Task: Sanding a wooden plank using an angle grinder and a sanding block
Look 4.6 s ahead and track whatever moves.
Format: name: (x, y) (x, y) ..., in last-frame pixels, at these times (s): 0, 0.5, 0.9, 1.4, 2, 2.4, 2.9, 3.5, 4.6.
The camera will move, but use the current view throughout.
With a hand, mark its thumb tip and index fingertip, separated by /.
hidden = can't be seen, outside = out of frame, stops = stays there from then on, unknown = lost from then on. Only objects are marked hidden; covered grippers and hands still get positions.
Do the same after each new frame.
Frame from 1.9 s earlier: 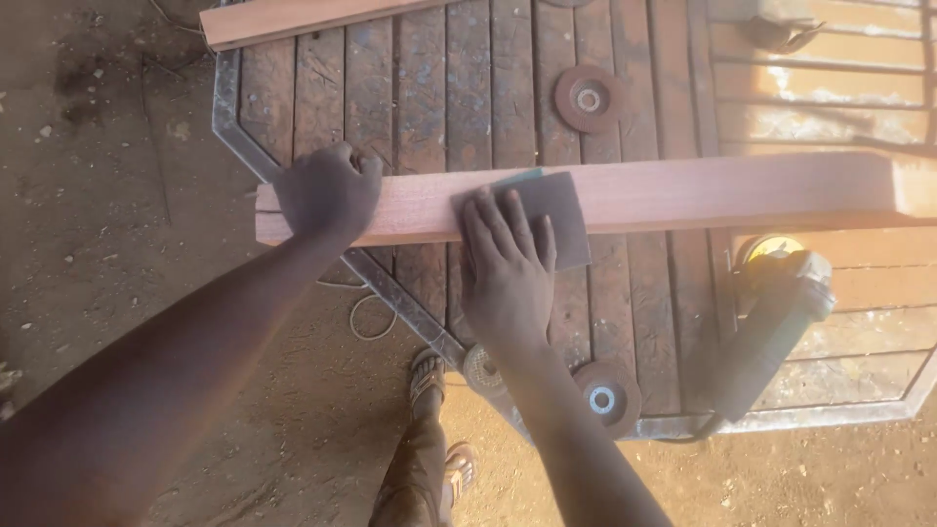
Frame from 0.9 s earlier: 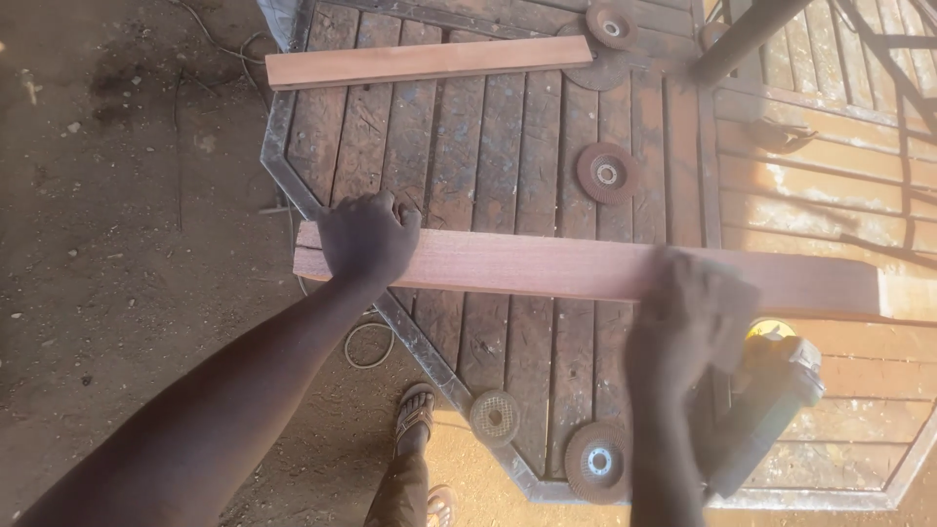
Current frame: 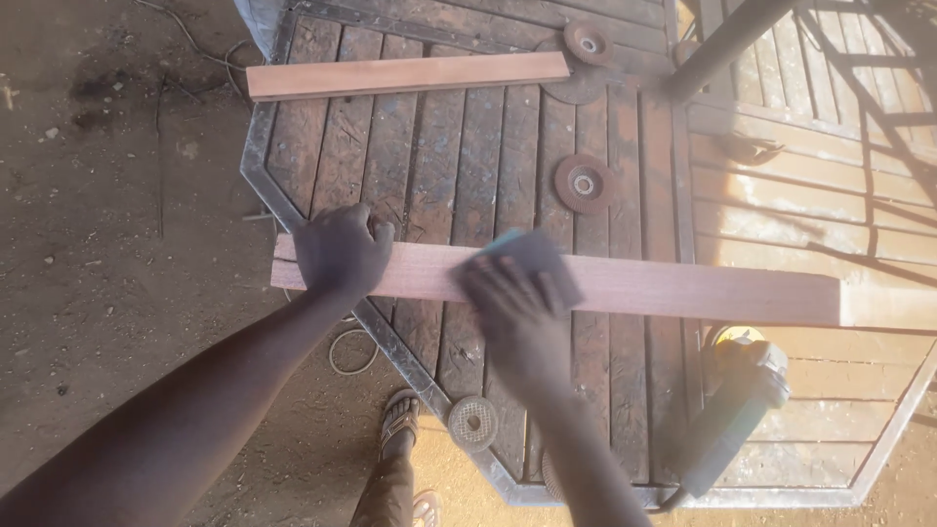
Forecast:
long wooden plank: (717, 293) (711, 294) (738, 302) (702, 292) (672, 294) (709, 291) (712, 293) (711, 304) (641, 288)
folded sandpaper pad: (520, 277) (504, 298) (683, 337) (778, 346) (740, 323) (449, 277) (549, 288) (631, 299) (725, 303)
right hand: (487, 322)/(469, 282) (457, 330)/(460, 291) (614, 321)/(635, 291) (731, 338)/(727, 310) (681, 313)/(698, 278) (426, 319)/(427, 281) (518, 307)/(529, 263) (580, 285)/(605, 255) (659, 303)/(674, 278)

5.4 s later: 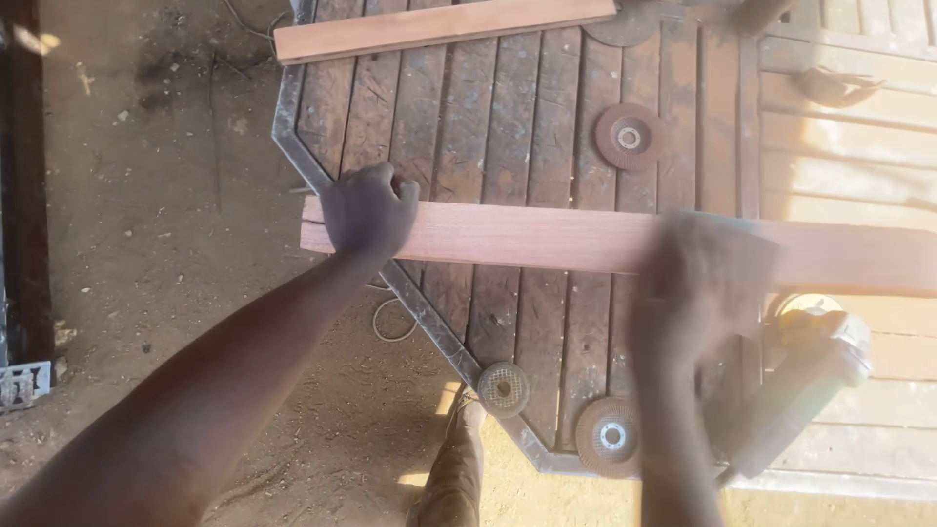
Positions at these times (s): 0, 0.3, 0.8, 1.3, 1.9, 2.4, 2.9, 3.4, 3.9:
long wooden plank: (791, 256) (780, 252) (775, 254) (756, 263) (751, 269) (775, 240) (775, 240) (811, 250) (643, 244)
folded sandpaper pad: (720, 271) (533, 253) (537, 254) (819, 188) stops
green angle grinder with yellow disc: (796, 381) (796, 381) (796, 381) (796, 381) (853, 383) outside outside outside outside
left hand: (396, 182)/(392, 202) (397, 180)/(394, 199) (396, 180)/(392, 199) (390, 184)/(388, 204) (399, 185)/(385, 194) (857, 506)/(850, 453) outside (780, 272)/(827, 222) (576, 273)/(598, 218)
right hand: (666, 272)/(667, 258) (513, 285)/(491, 248) (505, 275)/(499, 226) (928, 219)/outside (811, 392)/(788, 398) outside/(870, 425) outside outside (920, 465)/(903, 465)

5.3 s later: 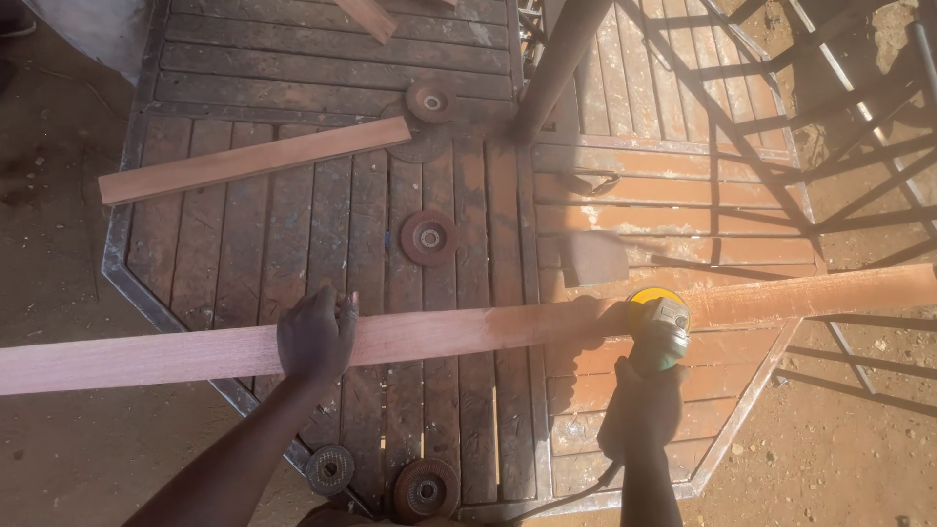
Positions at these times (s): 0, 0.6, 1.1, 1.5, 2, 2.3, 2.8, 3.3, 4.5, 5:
green angle grinder with yellow disc: (653, 356) (494, 366) (611, 354) (482, 351) (630, 352) (570, 366) (521, 377) (596, 367) (552, 375) (726, 344)
left hand: (350, 298)/(338, 314) (350, 295)/(340, 311) (348, 296)/(339, 314) (347, 294)/(338, 314) (347, 294)/(338, 312) (346, 294)/(337, 313) (346, 296)/(337, 314) (345, 296)/(334, 317) (353, 298)/(350, 312) (418, 297)/(400, 309)
right hand: (623, 365)/(648, 378) (493, 393)/(520, 388) (597, 371)/(628, 380) (486, 379)/(512, 369) (612, 366)/(647, 370) (563, 383)/(595, 382) (519, 407)/(545, 398) (584, 386)/(614, 390) (539, 399)/(559, 388) (692, 361)/(732, 360)

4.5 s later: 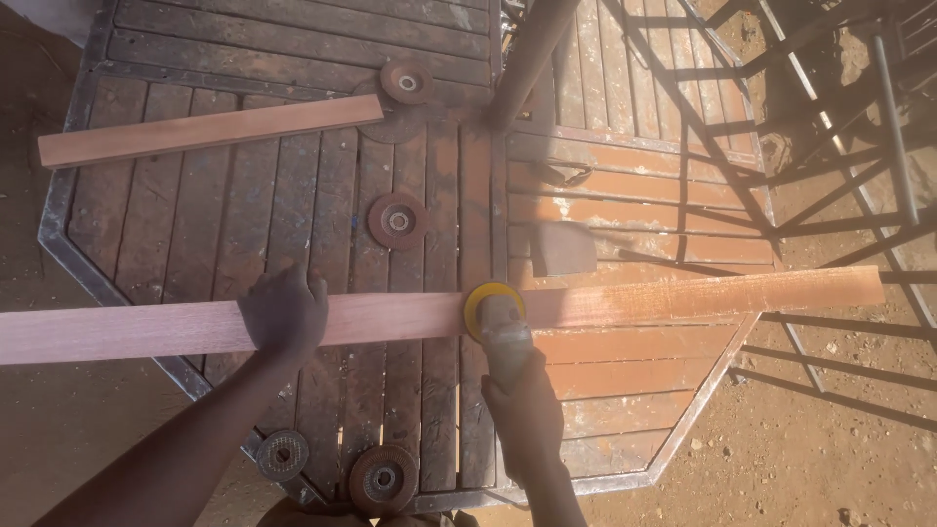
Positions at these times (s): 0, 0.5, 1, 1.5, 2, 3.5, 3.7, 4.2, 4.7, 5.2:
long wooden plank: (373, 318) (397, 315) (395, 314) (402, 315) stops
green angle grinder with yellow disc: (507, 353) (679, 330) (535, 333) (660, 343) (630, 344) (536, 346) (627, 330) (806, 338) (558, 342) (747, 338)
left hand: (313, 275)/(310, 289) (380, 276)/(361, 287) (377, 275)/(360, 285) (378, 271)/(361, 270) (377, 272)/(362, 285) (374, 269)/(358, 281) (374, 269)/(356, 288) stops
right hand: (496, 380)/(518, 370) (650, 348)/(688, 349) (527, 353)/(543, 347) (634, 364)/(666, 361) (615, 368)/(633, 359) (537, 373)/(542, 358) (626, 360)/(641, 366) (767, 343)/(808, 351) (571, 370)/(564, 347) (712, 351)/(755, 355)

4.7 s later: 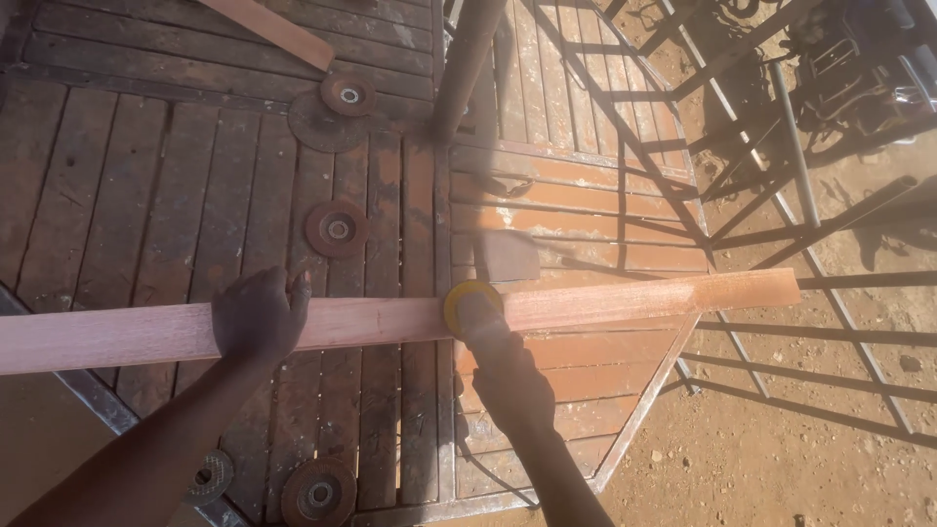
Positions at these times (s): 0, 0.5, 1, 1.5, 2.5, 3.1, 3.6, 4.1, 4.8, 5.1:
long wooden plank: (332, 322) (335, 320) (334, 321) (335, 320) (334, 323) (331, 321) (317, 323) (276, 326) (264, 326) (257, 330)
green angle grinder with yellow disc: (490, 344) (674, 337) (557, 324) (609, 338) (682, 355) (552, 349) (423, 350) (396, 361) (398, 329) (364, 349)
left hand: (304, 274)/(285, 300) (305, 276)/(288, 297) (304, 277)/(285, 297) (306, 276)/(287, 300) (306, 276)/(286, 302) (304, 275)/(285, 297) (284, 270)/(282, 278) (223, 271)/(219, 281) (221, 271)/(216, 284) (199, 275)/(199, 287)
right hand: (502, 371)/(498, 349) (643, 351)/(683, 354) (539, 345)/(565, 336) (589, 359)/(622, 358) (654, 368)/(690, 372) (533, 369)/(559, 371) (403, 372)/(434, 369) (378, 387)/(412, 380) (370, 344)/(414, 339) (342, 376)/(379, 365)

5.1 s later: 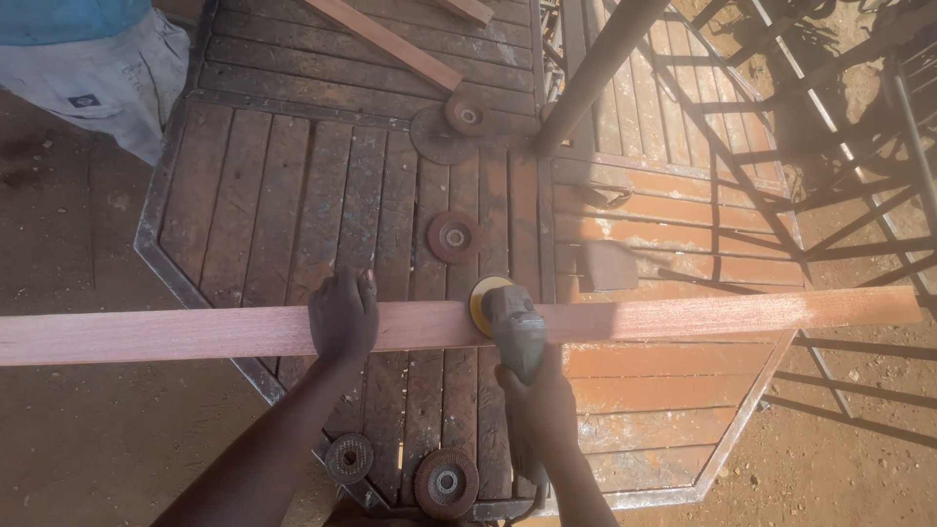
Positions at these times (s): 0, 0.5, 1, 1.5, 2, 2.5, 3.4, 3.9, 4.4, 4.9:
long wooden plank: (410, 325) (405, 324) (413, 327) (412, 325) (412, 325) (440, 319) (390, 363) (467, 369) (475, 353) (462, 337)
green angle grinder with yellow disc: (520, 346) (522, 367) (742, 340) (698, 342) (778, 343) (750, 453) outside (814, 506) (772, 423) (776, 410)
left hand: (365, 275)/(362, 285) (359, 273)/(359, 279) (370, 274)/(363, 282) (367, 274)/(358, 285) (369, 273)/(356, 286) (501, 360)/(490, 298) (428, 392)/(429, 344) (608, 339)/(595, 356) (595, 345)/(591, 358) (596, 343)/(592, 357)
right hand: (504, 369)/(530, 361) (507, 392)/(534, 387) (718, 355)/(750, 360) (678, 360)/(703, 352) (750, 359)/(782, 362) (758, 433)/(736, 444) outside/(666, 510) (787, 501)/(775, 494) (755, 430)/(771, 425) (755, 423)/(772, 422)

